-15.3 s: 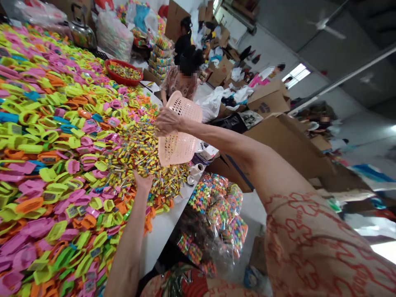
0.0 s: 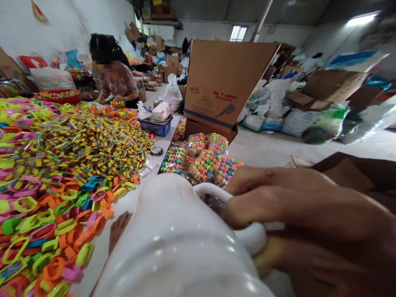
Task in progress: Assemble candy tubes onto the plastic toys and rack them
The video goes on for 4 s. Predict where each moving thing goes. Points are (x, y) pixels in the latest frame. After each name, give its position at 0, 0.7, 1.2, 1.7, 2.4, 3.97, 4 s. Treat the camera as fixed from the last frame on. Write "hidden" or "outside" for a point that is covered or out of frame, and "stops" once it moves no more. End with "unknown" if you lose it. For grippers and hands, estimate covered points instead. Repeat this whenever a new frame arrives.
white ceramic mug: (181, 243) (169, 145) (164, 136) (160, 137) stops
round metal mug lid: (156, 149) (156, 149) (156, 149) (156, 149) (156, 129) (144, 142) (144, 142)

